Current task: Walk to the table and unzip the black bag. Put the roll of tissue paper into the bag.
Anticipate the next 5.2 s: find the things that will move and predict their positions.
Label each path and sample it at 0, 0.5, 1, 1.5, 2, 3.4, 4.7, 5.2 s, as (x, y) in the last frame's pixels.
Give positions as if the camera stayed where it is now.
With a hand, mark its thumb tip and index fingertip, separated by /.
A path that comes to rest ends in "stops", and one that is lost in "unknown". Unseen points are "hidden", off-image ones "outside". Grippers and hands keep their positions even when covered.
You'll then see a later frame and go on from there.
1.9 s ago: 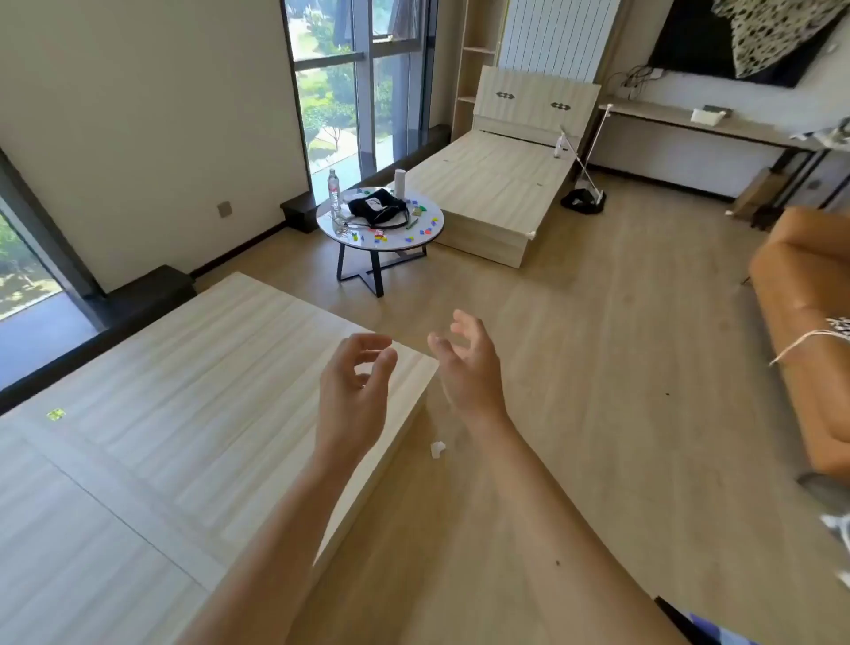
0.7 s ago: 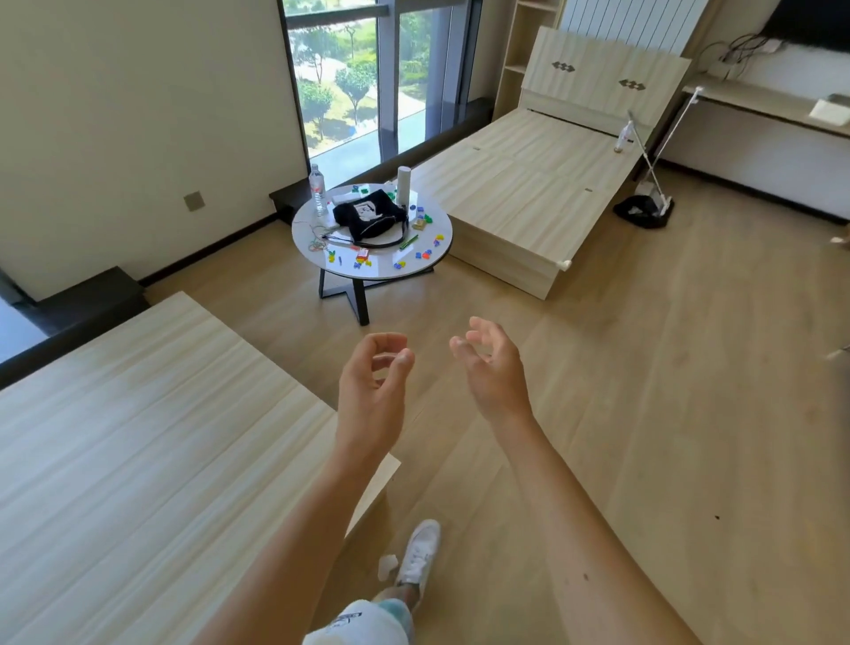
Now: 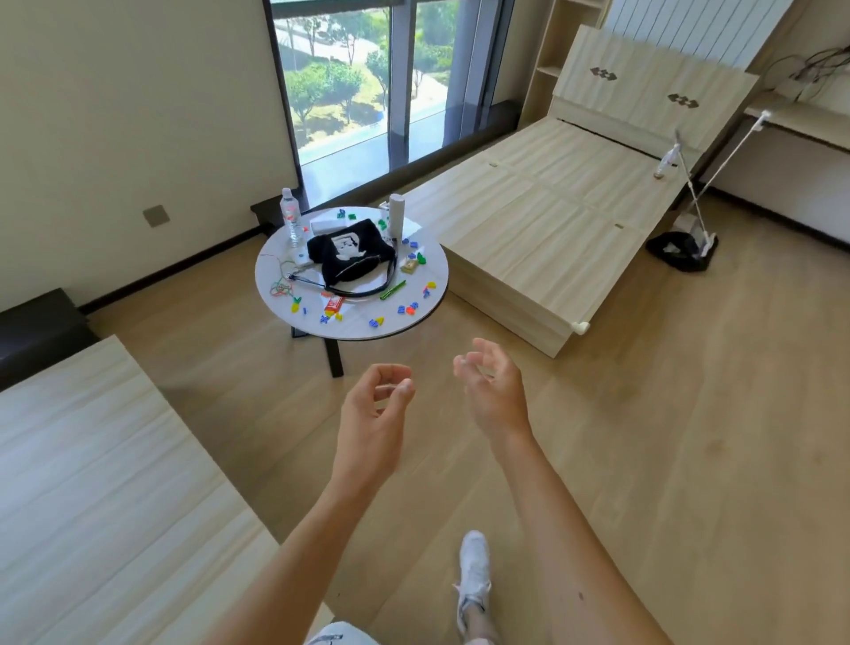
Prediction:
left hand: (406, 380)/(415, 376) (464, 245)/(466, 245) (422, 186)/(425, 184) (402, 161)/(404, 161) (399, 202)/(399, 204) (377, 256)/(375, 260) (335, 277)/(333, 281) (370, 272)/(366, 266)
right hand: (458, 357)/(470, 343) (480, 241)/(482, 232) (442, 190)/(443, 186) (418, 178)/(415, 175) (402, 208)/(398, 204) (381, 260)/(374, 252) (382, 257)/(380, 254) (368, 262)/(365, 257)

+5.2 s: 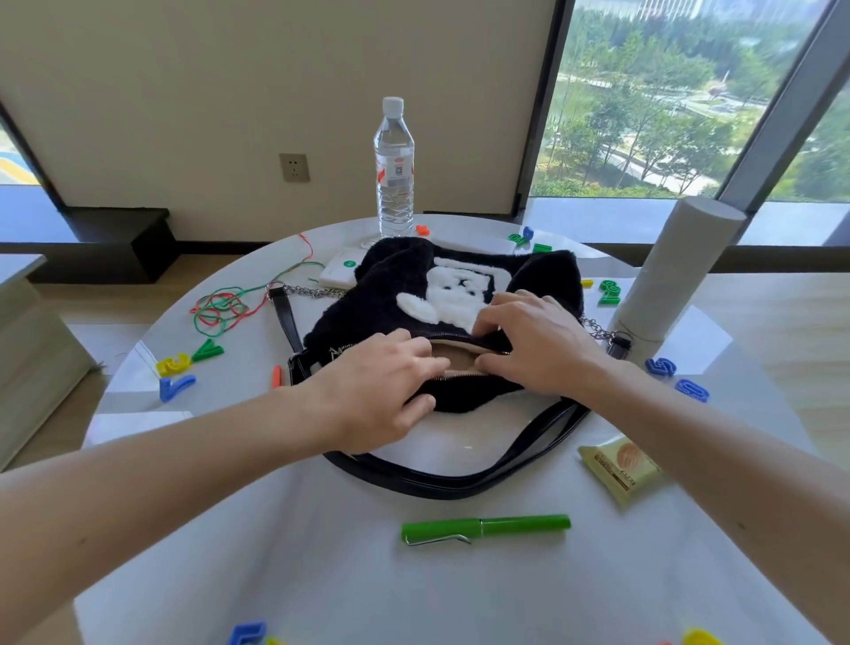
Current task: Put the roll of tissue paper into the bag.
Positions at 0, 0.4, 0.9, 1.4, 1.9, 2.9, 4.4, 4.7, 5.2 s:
black plush bag with white bear: (449, 319) (441, 326) (480, 318) (495, 308) (470, 326) (470, 326) (463, 326) (467, 303) (471, 297)
white tissue paper roll: (677, 271) (677, 271) (677, 271) (674, 270) (625, 211) (507, 253) (463, 269) (450, 288) hidden
left hand: (441, 391)/(451, 365) (451, 399)/(421, 421) (437, 351)/(436, 359) (460, 344)/(459, 344) (493, 196)/(522, 186) (518, 247)/(510, 238) (410, 273)/(453, 253) (390, 277)/(455, 217) (410, 288)/(482, 222)
right hand: (472, 355)/(476, 337) (509, 283)/(505, 280) (626, 272)/(702, 217) (657, 272)/(708, 242) (641, 224)/(647, 163) (541, 222)/(511, 214) (468, 307)/(501, 283) (501, 307)/(488, 289) (452, 287)/(446, 250)

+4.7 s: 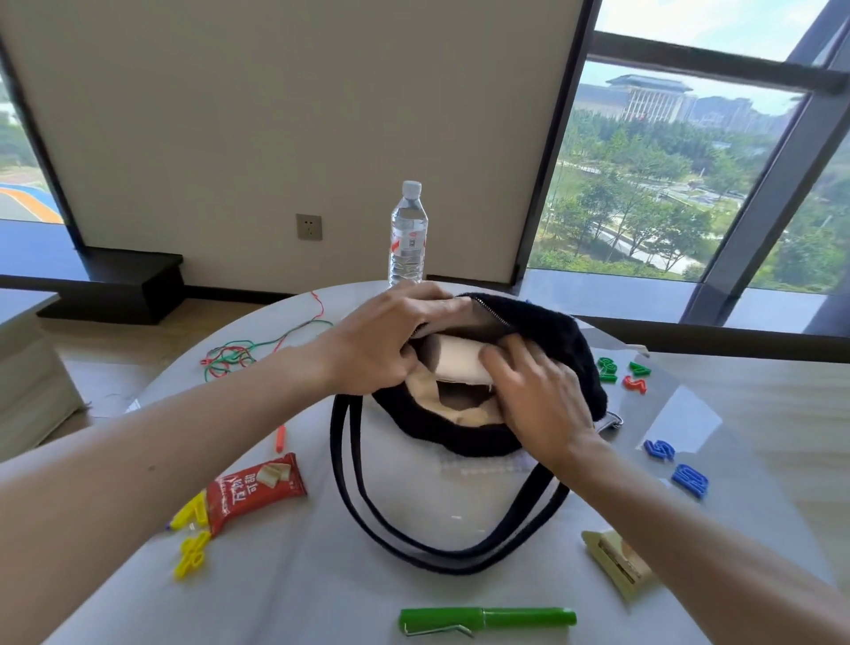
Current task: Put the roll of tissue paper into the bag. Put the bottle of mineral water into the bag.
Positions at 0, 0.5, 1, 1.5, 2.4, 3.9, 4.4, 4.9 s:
black plush bag with white bear: (478, 379) (482, 375) (469, 403) (464, 392) (465, 392) (481, 351) (470, 360) (461, 378)
clear mineral water bottle: (408, 237) (408, 237) (408, 237) (408, 237) (411, 210) (452, 327) hidden hidden
left hand: (404, 347)/(469, 297) (423, 359)/(493, 303) (413, 410)/(451, 367) (426, 421)/(452, 382) (411, 429)/(447, 389) (415, 340)/(475, 272) (421, 364)/(481, 291) (401, 422)/(455, 384)
right hand: (506, 381)/(494, 363) (457, 355)/(454, 320) (452, 326)/(462, 333) (401, 253)/(441, 226) (393, 217)/(429, 204) (487, 351)/(475, 281) (481, 338)/(470, 301) (484, 404)/(506, 401)

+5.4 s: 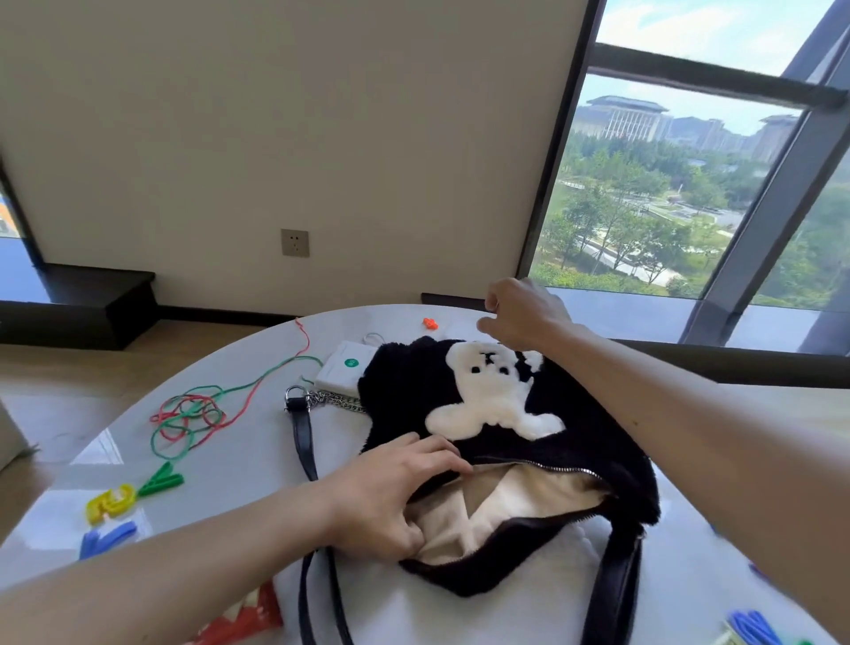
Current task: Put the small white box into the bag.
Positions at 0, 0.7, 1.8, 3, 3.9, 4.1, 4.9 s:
small plain white box: hidden (493, 331) (341, 338) (322, 315) (501, 485) (501, 494) (568, 534)
white box with green dot: (347, 368) (347, 368) (347, 368) (325, 339) hidden hidden (557, 571)
left hand: (413, 521)/(476, 465) (411, 531)/(465, 471) (415, 529)/(468, 470) (420, 526)/(467, 467) (414, 512)/(437, 497) (416, 509)/(443, 488) (440, 476)/(438, 459)
right hand: (486, 322)/(495, 312) (502, 341)/(491, 328) (377, 348)/(337, 315) (355, 341)/(329, 296) (520, 540)/(537, 473) (517, 551)/(529, 483) (571, 602)/(592, 532)

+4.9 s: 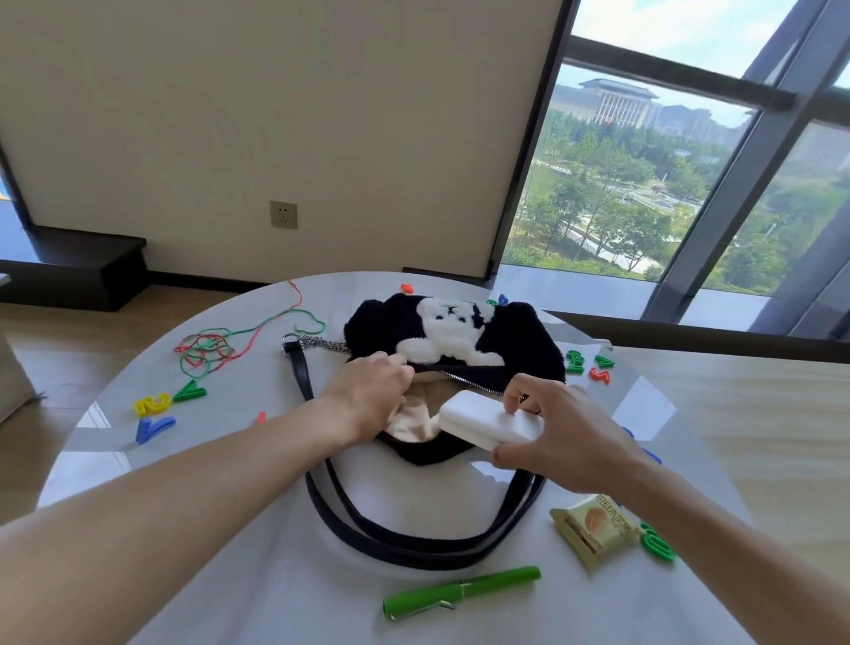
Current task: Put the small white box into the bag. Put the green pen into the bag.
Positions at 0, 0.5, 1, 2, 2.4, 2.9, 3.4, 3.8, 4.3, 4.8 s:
black plush bag with white bear: (452, 366) (477, 348) (476, 341) (471, 376) (463, 372) (467, 370) (464, 363) (467, 364) (474, 364) (463, 372)
small plain white box: (489, 415) (449, 367) hidden hidden hidden hidden hidden hidden hidden hidden
green pen: (461, 590) (461, 590) (461, 590) (461, 590) (421, 594) (442, 618) (422, 345) (393, 340) (410, 329) (448, 383)
left hand: (406, 391)/(405, 381) (423, 382)/(453, 292) (443, 358)/(459, 268) (395, 396)/(420, 348) (402, 389)/(401, 369) (392, 376)/(408, 338) (396, 374)/(409, 329) (392, 365)/(406, 318) (399, 359)/(409, 321) (428, 398)/(433, 376)
right hand: (487, 455)/(506, 414) (444, 393)/(456, 352) (441, 326)/(436, 305) (478, 543)/(479, 522) (450, 576)/(435, 576) (423, 599)/(435, 626) (450, 348)/(448, 352) (423, 344)/(414, 341) (430, 346)/(428, 336) (503, 375)/(486, 384)

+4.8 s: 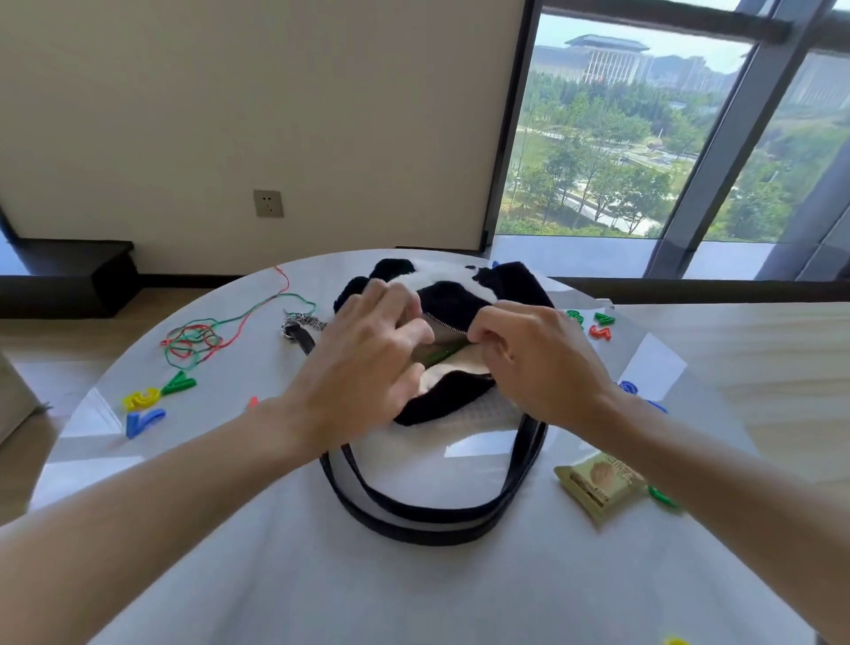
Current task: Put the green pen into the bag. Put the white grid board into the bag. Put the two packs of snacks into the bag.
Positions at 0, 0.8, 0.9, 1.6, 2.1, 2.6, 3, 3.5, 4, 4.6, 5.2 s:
black plush bag with white bear: (449, 332) (469, 319) (468, 320) (432, 339) (443, 332) (438, 314) (441, 308) (448, 331) (438, 338) stops
white dotted grid board: (471, 416) (438, 404) (428, 413) (564, 339) (535, 266) (436, 292) hidden hidden hidden hidden hidden
red snack pack: (244, 460) (244, 460) (244, 460) (244, 460) (244, 460) (244, 460) (244, 460) (244, 460) (244, 460) (181, 451) (600, 459)
left hand: (418, 366)/(423, 343) (426, 310)/(447, 305) (424, 318)/(443, 314) (442, 395)/(436, 400) (409, 327)/(417, 267) (407, 312)/(419, 245) (396, 308)/(409, 264) (395, 366)/(426, 320) (238, 429)/(253, 370) (148, 403)/(194, 357) (355, 434)/(401, 394)
right hand: (495, 335)/(478, 346) (400, 435)/(454, 404) (403, 433)/(447, 400) (573, 342)/(573, 327) (558, 281)/(606, 260) (480, 302)/(465, 319) (423, 305)/(412, 310) (450, 358)/(425, 344) (332, 445)/(314, 411) (199, 467)/(204, 434) (613, 475)/(592, 447)

